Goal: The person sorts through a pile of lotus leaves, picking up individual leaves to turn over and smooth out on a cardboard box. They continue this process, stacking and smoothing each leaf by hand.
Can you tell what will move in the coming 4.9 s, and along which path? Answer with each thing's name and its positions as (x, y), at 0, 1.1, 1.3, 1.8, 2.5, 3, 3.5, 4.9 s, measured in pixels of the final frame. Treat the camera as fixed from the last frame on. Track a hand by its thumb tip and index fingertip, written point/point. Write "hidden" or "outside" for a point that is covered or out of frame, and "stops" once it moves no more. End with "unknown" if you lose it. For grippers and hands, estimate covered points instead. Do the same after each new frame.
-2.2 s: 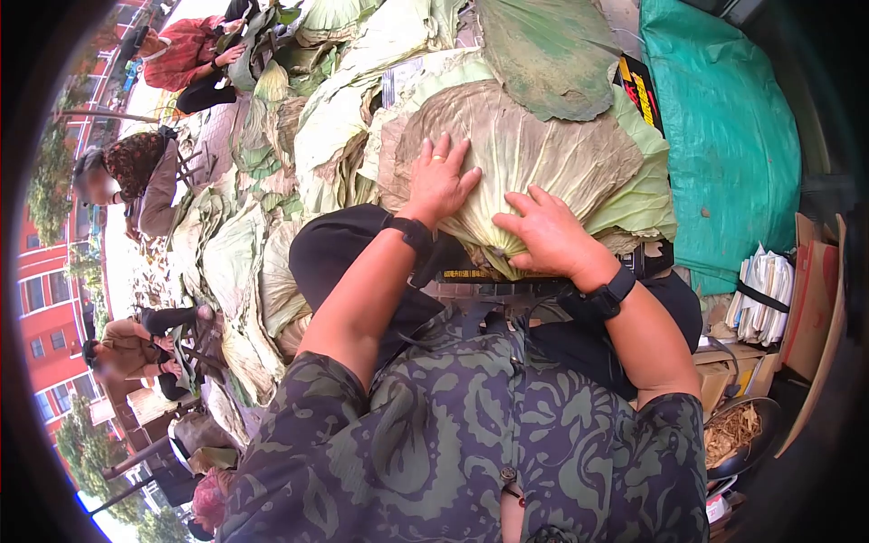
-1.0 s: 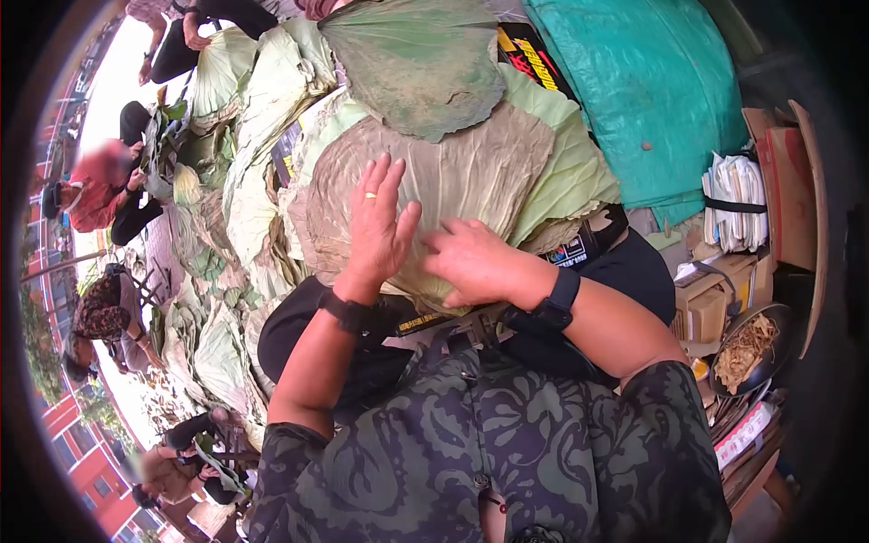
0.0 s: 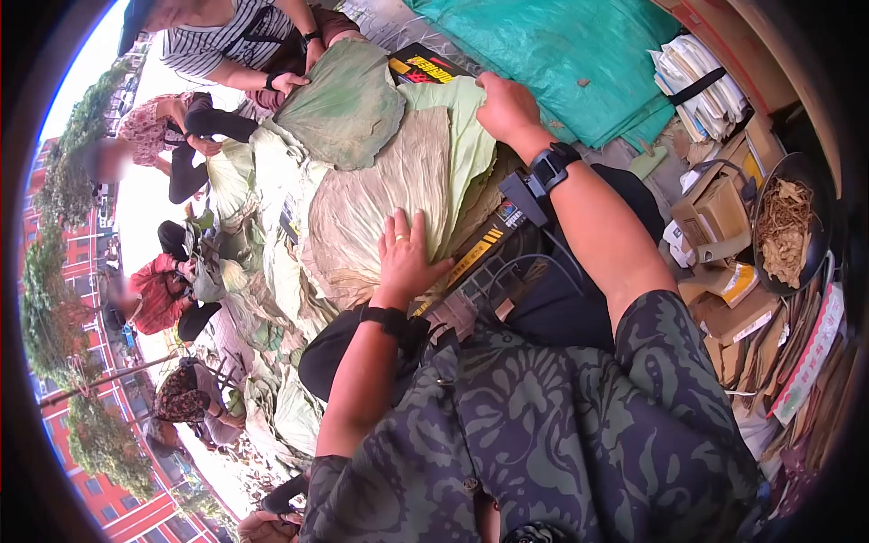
brown dried lotus leaf: (380, 204) (357, 222) (370, 212) (368, 224) (374, 218) (378, 215) (377, 216) (372, 218)
left hand: (446, 262)/(416, 211) (403, 239)/(402, 215) (426, 242)/(413, 212) (439, 245)/(418, 215) (381, 284)/(361, 275) (346, 293)/(351, 294) (367, 288)/(374, 288) (334, 305)/(313, 309)
right hand: (489, 100)/(486, 93) (469, 166)/(469, 167) (438, 156)/(436, 147) (427, 208)/(421, 196) (415, 259)/(402, 248) (420, 256)/(404, 247) (421, 261)/(398, 248) (422, 263)/(395, 256)

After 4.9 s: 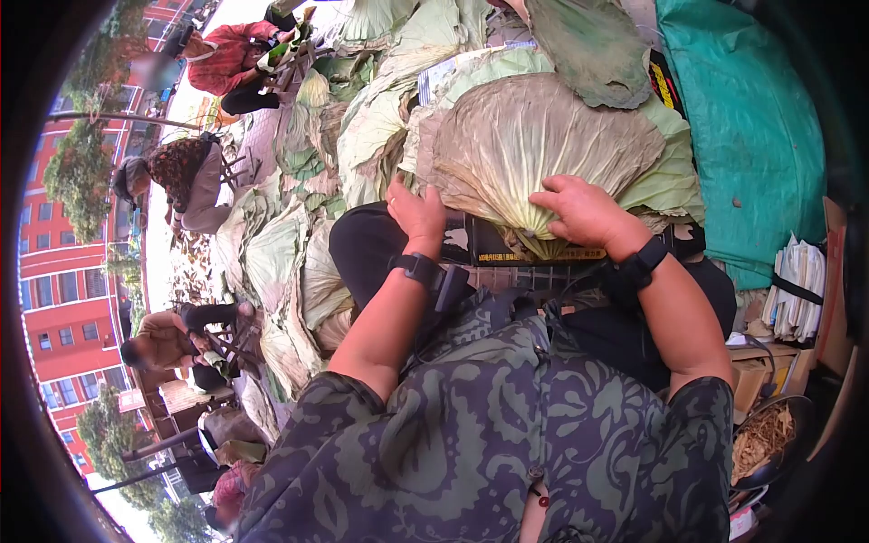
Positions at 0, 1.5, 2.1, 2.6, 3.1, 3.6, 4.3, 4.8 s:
brown dried lotus leaf: (540, 149) (516, 142) (519, 145) (513, 142) (503, 133) (505, 133) (517, 138) (533, 141)
left hand: (427, 188)/(401, 176) (546, 220)/(539, 176) (440, 161)/(501, 157) (440, 137)/(465, 137) (467, 135)/(458, 114) (450, 134)/(439, 118) (427, 154)/(415, 162) (426, 155)/(420, 158)
right hand: (558, 226)/(537, 198) (552, 225)/(540, 197) (599, 151)/(552, 155) (504, 210)/(509, 177) (506, 224)/(510, 185) stops

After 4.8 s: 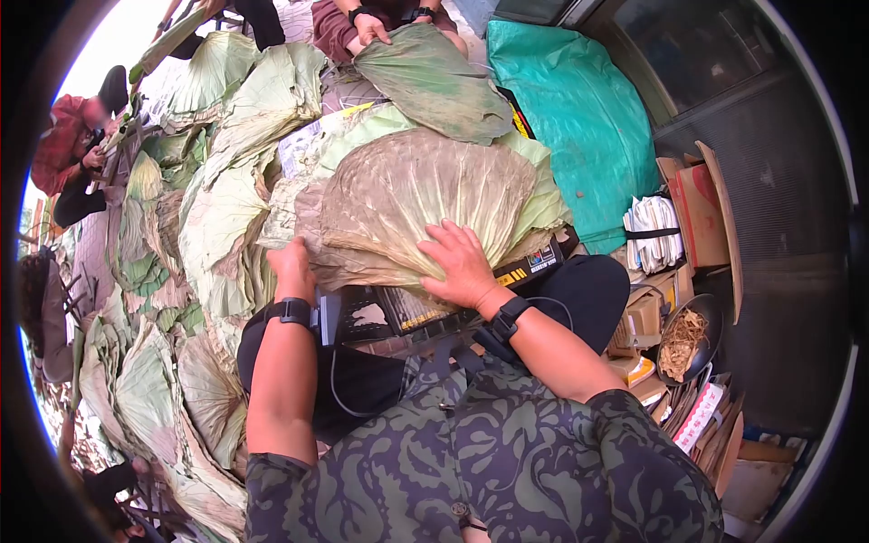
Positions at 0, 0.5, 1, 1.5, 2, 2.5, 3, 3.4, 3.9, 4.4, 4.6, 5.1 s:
brown dried lotus leaf: (424, 197) (425, 200) (425, 201) (427, 202) (417, 204) (415, 208) (419, 204) (413, 198) (394, 192) (405, 183) (288, 221) (288, 221)
green lotus leaf with pale underside: (434, 81) (434, 81) (434, 81) (434, 81) (434, 81) (434, 81) (434, 81) (434, 81) (434, 81) (434, 81) (434, 81) (431, 115)
left hand: (301, 236)/(291, 241) (314, 235)/(317, 240) (320, 228)/(323, 228) (322, 228)/(324, 227) (320, 221)/(323, 221) (287, 238)/(290, 250) (310, 238)/(310, 245) (303, 246)/(282, 241) (415, 247)/(408, 209) (421, 255)/(423, 224) (416, 252)/(421, 221) (414, 232)/(407, 213)
right hand: (425, 280)/(423, 243) (436, 295)/(434, 242) (459, 302)/(437, 253) (450, 289)/(437, 249) (446, 288)/(436, 250) (436, 298)/(434, 246) (433, 299)/(426, 244) unknown

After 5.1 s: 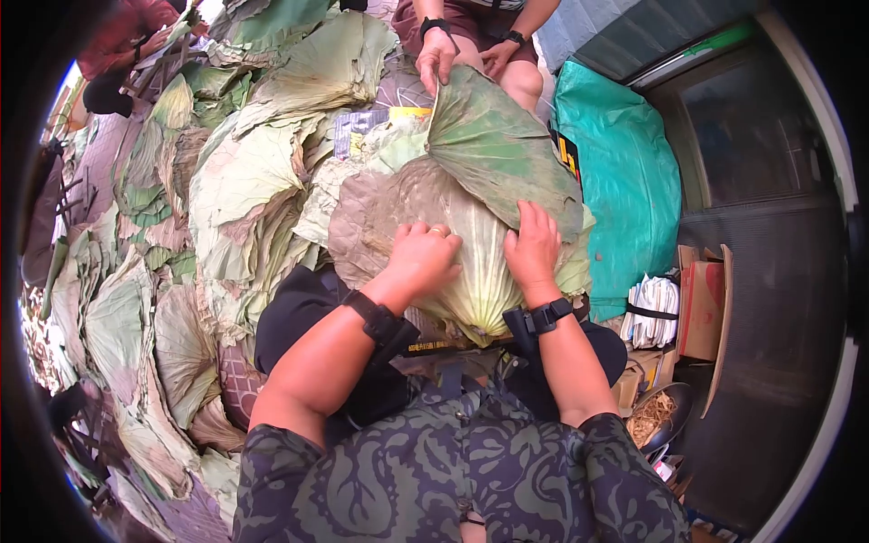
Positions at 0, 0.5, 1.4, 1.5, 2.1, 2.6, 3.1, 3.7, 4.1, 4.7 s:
green lotus leaf with pale underside: (500, 149) (500, 161) (486, 159) (493, 172) (492, 205) (495, 213) (483, 212) stops
left hand: (453, 268)/(451, 246) (449, 219)/(450, 165) (448, 200)/(469, 196) (450, 208)/(467, 205) (439, 228)/(432, 227) (442, 238)/(435, 238) (429, 219)/(420, 220) (388, 201)/(374, 195) (436, 262)/(438, 234) (436, 261)/(438, 237)
right hand: (514, 229)/(522, 207) (539, 236)/(535, 218) (529, 252)/(513, 232) (527, 252)/(523, 231) (543, 266)/(549, 263) (555, 275)/(576, 266) (470, 289)/(487, 253) unknown

